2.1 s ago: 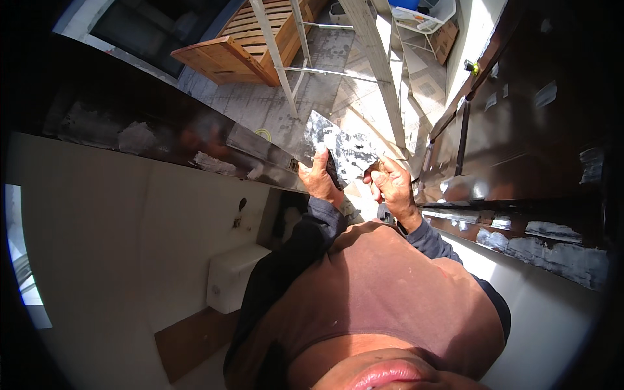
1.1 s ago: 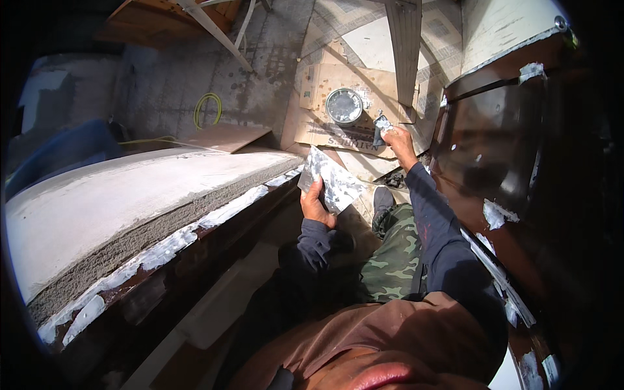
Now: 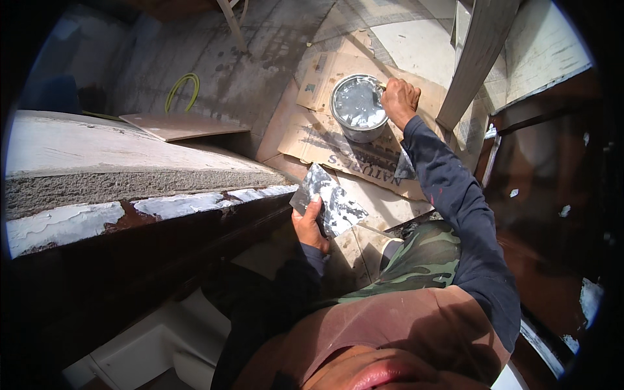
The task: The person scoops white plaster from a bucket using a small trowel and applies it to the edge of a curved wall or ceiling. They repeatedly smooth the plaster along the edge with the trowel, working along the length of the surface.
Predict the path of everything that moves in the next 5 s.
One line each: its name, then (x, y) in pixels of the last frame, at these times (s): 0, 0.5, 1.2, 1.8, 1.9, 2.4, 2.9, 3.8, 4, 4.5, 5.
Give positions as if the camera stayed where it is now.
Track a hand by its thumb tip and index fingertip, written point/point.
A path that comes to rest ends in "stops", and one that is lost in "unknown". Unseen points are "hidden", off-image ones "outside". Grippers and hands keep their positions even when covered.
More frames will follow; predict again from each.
large plaster-stained metal scraper plate: (329, 201) (323, 199) (327, 197) (336, 120) (343, 118) (336, 116) (345, 108) (330, 115) (332, 121) (345, 135) (336, 145)
smaller plaster-stained metal scraper plate: (405, 167) (405, 167) (405, 167) (405, 167) (405, 167) (405, 167) (405, 167) (405, 167) (405, 167) (408, 161) (433, 130)
round can lid: (359, 101) (434, 114) (415, 122) stops
small putty knife with yellowish handle: (378, 90) (451, 101) (412, 137) (377, 135) (373, 135) (383, 101) (386, 111) (426, 139) (420, 140) (402, 134) (402, 134)
left hand: (317, 199)/(311, 188) (307, 197)/(305, 186) (312, 194)/(309, 184) (322, 115)/(319, 116) (332, 113)/(329, 112) (335, 116)/(325, 112) (346, 108)/(342, 105) (314, 115)/(317, 111) (314, 121)/(321, 116) (328, 132)/(333, 129) (322, 146)/(324, 141)
right hand: (388, 91)/(391, 91) (462, 111)/(459, 99) (424, 136)/(422, 132) (391, 150)/(385, 138) (386, 147)/(380, 136) (393, 99)/(393, 108) (395, 115)/(392, 124) (426, 146)/(423, 149) (417, 147)/(414, 150) (407, 160)/(421, 162) (440, 117)/(434, 116)

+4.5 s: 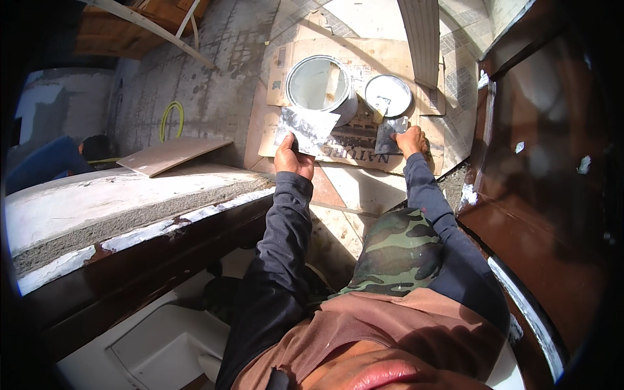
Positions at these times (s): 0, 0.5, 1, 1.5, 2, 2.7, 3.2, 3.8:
large plaster-stained metal scraper plate: (306, 130) (298, 142) (308, 164) (306, 157) (308, 146) (304, 142) (301, 103) (307, 75)
smaller plaster-stained metal scraper plate: (391, 136) (386, 101) (341, 96) (350, 93) (356, 78) (346, 80) (377, 80) (360, 190)
wooden stirring stick: (332, 83) (332, 83) (340, 89) (341, 84) (343, 66) (340, 65) (333, 58) (324, 88)
left hand: (287, 132)/(292, 127) (282, 148)/(286, 141) (297, 170)/(296, 162) (297, 165)/(297, 159) (298, 152)/(298, 149) (293, 150)/(291, 143) (289, 110)/(288, 110) (294, 76)/(297, 74)
right hand: (394, 135)/(411, 133) (404, 81)/(397, 81) (347, 70)/(347, 66) (345, 60)/(348, 57) (341, 48)/(343, 45) (340, 64)/(339, 61) (357, 28)/(358, 31) (366, 89)/(361, 71)

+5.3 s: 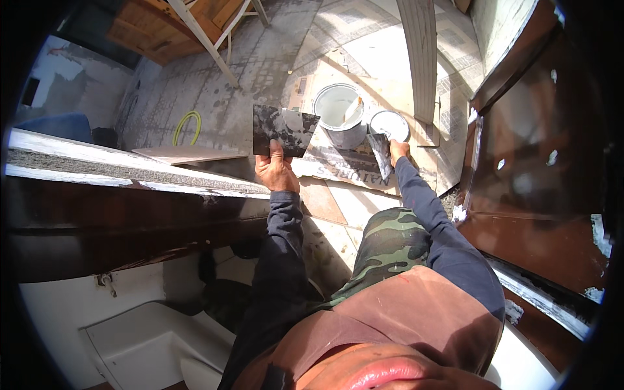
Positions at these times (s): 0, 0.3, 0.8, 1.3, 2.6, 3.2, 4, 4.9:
large plaster-stained metal scraper plate: (284, 132) (289, 134) (293, 156) (294, 158) (290, 164) (291, 163) (295, 152) (143, 178)
smaller plaster-stained metal scraper plate: (380, 154) (382, 144) (364, 126) (360, 113) (391, 153) (342, 132) (354, 129) (439, 9)
round can lid: (390, 127) (390, 127) (390, 127) (390, 127) (388, 108) (340, 101) (333, 104) (331, 101)
left hand: (273, 142)/(269, 134) (273, 142)/(273, 136) (277, 167)/(280, 165) (279, 169)/(281, 166) (274, 173)/(275, 165) (276, 172)/(275, 162) (270, 162)/(277, 150) (112, 163)/(154, 138)
right hand: (386, 141)/(392, 144) (395, 138)/(397, 140) (356, 99)/(364, 94) (349, 93)/(356, 96) (390, 121)/(395, 122) (352, 124)/(348, 123) (341, 96)/(344, 99) (443, 63)/outside

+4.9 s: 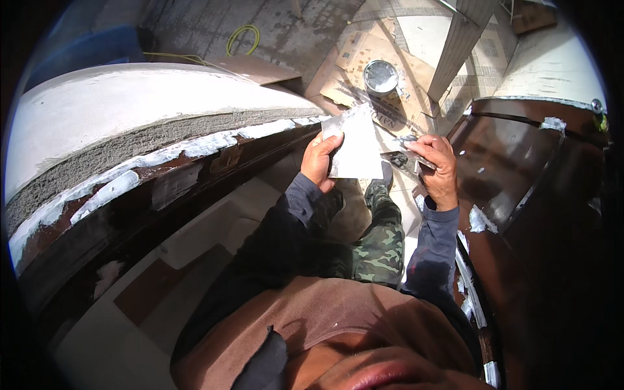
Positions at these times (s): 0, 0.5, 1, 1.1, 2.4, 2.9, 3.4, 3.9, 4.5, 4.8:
large plaster-stained metal scraper plate: (353, 143) (350, 148) (332, 192) (328, 196) (329, 194) (329, 196) (329, 188) (329, 189) (330, 203) (331, 189)
smaller plaster-stained metal scraper plate: (414, 154) (401, 134) (343, 121) (318, 126) (315, 129) (298, 138) (300, 140) (312, 127) (286, 140) (296, 131)
left hand: (340, 135)/(346, 126) (345, 129)/(355, 124) (321, 182)/(331, 173) (317, 190)/(323, 183) (315, 191)/(325, 185) (314, 186)/(321, 180) (313, 183)/(320, 173) (315, 185)/(323, 179) (320, 186)/(320, 172) (316, 180)/(324, 173)
right hand: (412, 157)/(410, 146) (411, 145)/(398, 140) (359, 130)/(342, 117) (333, 134)/(320, 124) (330, 135)/(313, 127) (303, 144)/(291, 137) (319, 139)/(296, 132) (325, 132)/(309, 124) (292, 150)/(276, 138) (312, 137)/(292, 127)

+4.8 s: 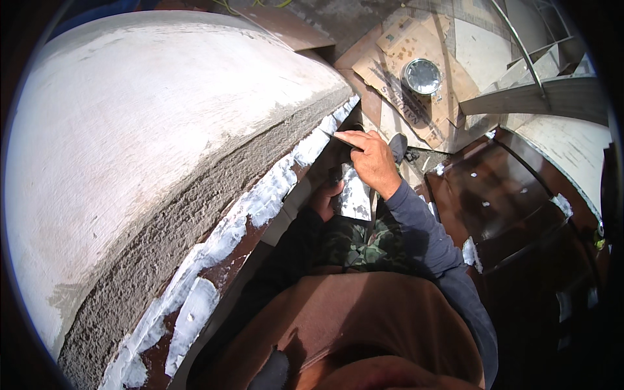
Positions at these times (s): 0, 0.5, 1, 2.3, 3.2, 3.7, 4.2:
large plaster-stained metal scraper plate: (353, 193) (355, 179) (350, 183) (346, 196) (353, 186) (351, 170) (354, 167)
smaller plaster-stained metal scraper plate: (341, 140) (391, 173) (365, 154) (329, 151) (340, 133) (385, 167) (400, 157)
left hand: (342, 183)/(348, 172) (342, 170)/(350, 164) (335, 174)/(339, 168) (344, 182)/(344, 168) (341, 175)/(346, 170) (337, 166)/(349, 162) (340, 159)/(350, 155)
right hand: (357, 152)/(337, 134) (395, 189)/(379, 185) (378, 168)/(362, 153) (349, 163)/(327, 146) (356, 147)/(338, 130) (394, 182)/(383, 170) (412, 173)/(397, 170)

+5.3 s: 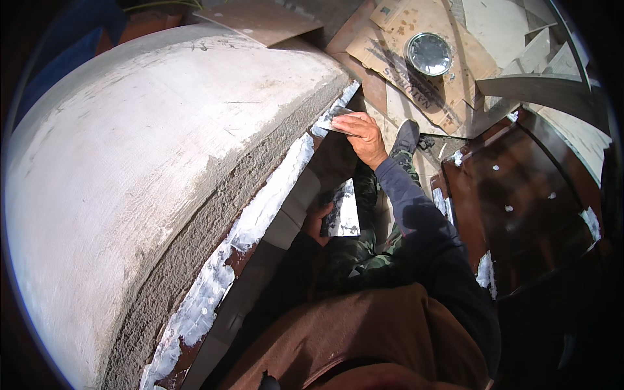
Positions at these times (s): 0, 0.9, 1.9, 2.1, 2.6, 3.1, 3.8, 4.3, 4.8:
smaller plaster-stained metal scraper plate: (333, 120) (340, 114) (344, 127) (343, 113) (345, 115) (352, 118) (350, 136) (352, 98) (351, 101)
right hand: (347, 134)/(333, 125) (355, 124)/(339, 116) (363, 136)/(344, 126) (356, 124)/(343, 112) (357, 121)/(342, 112) (367, 126)/(354, 117) (353, 135)/(351, 120) (365, 108)/(353, 98) (361, 115)/(347, 105)

